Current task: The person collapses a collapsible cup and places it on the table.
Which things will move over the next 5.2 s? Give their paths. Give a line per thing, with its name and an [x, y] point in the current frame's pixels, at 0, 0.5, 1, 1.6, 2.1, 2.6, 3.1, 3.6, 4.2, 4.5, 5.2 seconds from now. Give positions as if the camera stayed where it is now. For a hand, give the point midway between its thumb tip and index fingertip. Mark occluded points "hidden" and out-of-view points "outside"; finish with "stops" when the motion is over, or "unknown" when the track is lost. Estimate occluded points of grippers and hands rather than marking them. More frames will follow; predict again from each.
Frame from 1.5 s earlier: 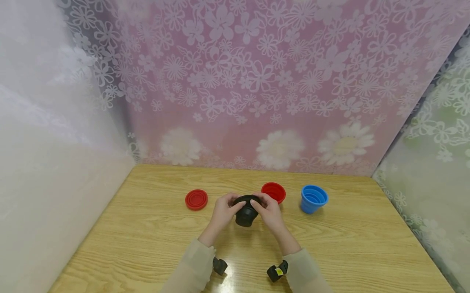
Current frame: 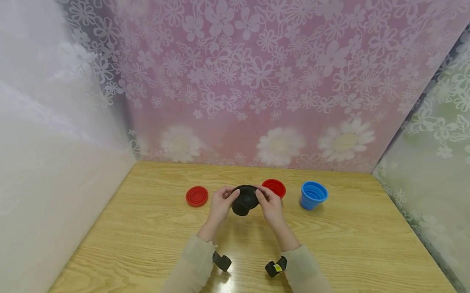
black collapsible cup: [244, 200] [244, 200] [247, 209] [247, 206] [247, 206] [247, 206] [247, 205] [247, 206] [248, 201] stops
left hand: [244, 191] [244, 190] [252, 198] [250, 193] [250, 194] [249, 194] [249, 194] [248, 195] [246, 193] [249, 193] [251, 197]

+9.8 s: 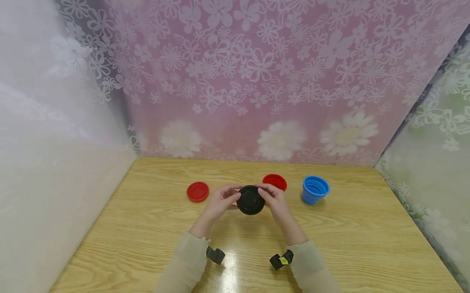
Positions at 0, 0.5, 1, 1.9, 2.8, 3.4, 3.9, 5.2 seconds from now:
black collapsible cup: [250, 200] [244, 187] [247, 193] [248, 193] [247, 199] [245, 199] [245, 199] [248, 203]

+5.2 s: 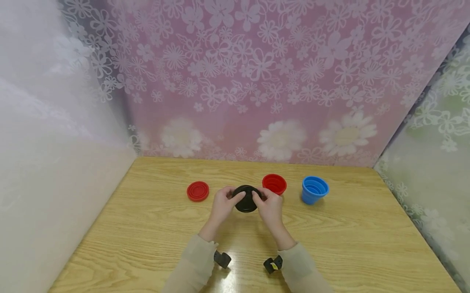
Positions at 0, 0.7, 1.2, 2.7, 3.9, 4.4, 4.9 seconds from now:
black collapsible cup: [246, 199] [242, 196] [241, 195] [244, 191] [244, 192] [243, 191] [240, 188]
left hand: [248, 191] [245, 187] [243, 187] [238, 189] [238, 189] [237, 187] [235, 184]

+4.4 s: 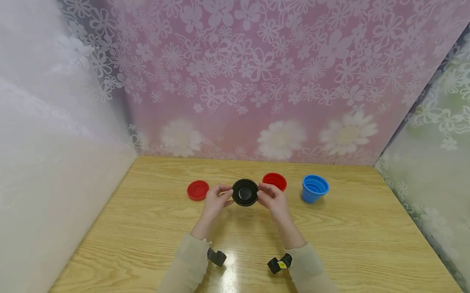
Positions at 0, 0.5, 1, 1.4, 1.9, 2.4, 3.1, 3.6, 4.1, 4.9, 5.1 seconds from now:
black collapsible cup: [245, 193] [242, 190] [229, 185] stops
left hand: [238, 189] [236, 186] [225, 181] [224, 181] [223, 185] [224, 186] [228, 187] [234, 191] [244, 190] [260, 182] [264, 182]
right hand: [263, 189] [258, 188] [245, 181] [243, 181] [241, 186] [242, 186] [245, 185] [255, 191] [276, 194] [301, 189] [297, 188]

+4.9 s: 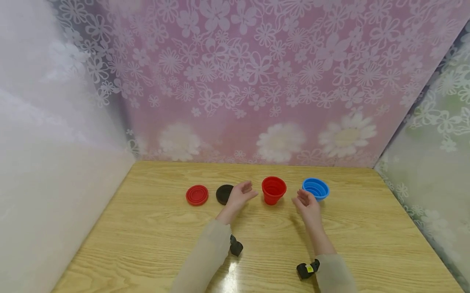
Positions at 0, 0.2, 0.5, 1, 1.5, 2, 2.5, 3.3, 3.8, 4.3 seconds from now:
tall red collapsible cup: [273, 190] [273, 190] [273, 190] [273, 190] [269, 193] [253, 196] [248, 204] [247, 207] [250, 203] [249, 207]
left hand: [259, 185] [263, 185] [269, 187] [272, 188] [266, 190] [248, 191] [242, 193] [243, 194] [247, 195] [247, 197]
right hand: [300, 192] [297, 191] [290, 190] [285, 190] [282, 191] [268, 192] [264, 194] stops

